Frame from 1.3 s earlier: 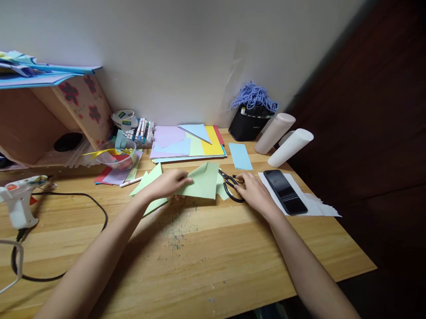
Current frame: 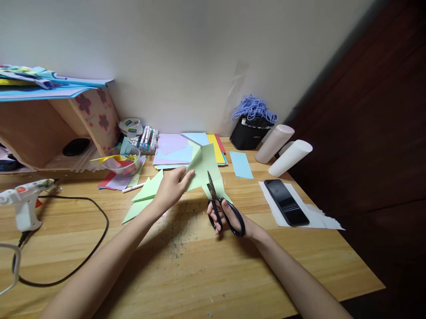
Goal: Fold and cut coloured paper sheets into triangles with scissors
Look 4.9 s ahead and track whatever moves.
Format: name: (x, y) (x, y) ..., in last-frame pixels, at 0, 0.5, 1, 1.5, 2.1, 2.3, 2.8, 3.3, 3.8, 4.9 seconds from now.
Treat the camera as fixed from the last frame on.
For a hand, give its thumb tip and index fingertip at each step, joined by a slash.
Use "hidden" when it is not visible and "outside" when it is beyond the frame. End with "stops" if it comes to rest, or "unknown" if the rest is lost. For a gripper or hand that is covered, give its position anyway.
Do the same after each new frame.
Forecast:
folded light green paper sheet: (202, 166) (202, 167) (201, 168) (202, 171) (202, 174) (202, 174) (198, 181) (198, 187) (200, 189) (199, 193)
left hand: (193, 172)/(183, 182) (193, 172)/(183, 182) (193, 172)/(182, 182) (196, 174)/(191, 185) (198, 177)/(194, 187) (198, 177)/(195, 187) (193, 173)/(188, 186) (195, 175)/(189, 188) (197, 177)/(193, 189) (201, 179)/(198, 191)
right hand: (222, 200)/(208, 214) (221, 200)/(207, 214) (216, 204)/(211, 214) (217, 204)/(210, 214) (211, 204)/(210, 213) (211, 203)/(211, 213) (211, 208)/(206, 219) (210, 206)/(206, 218) stops

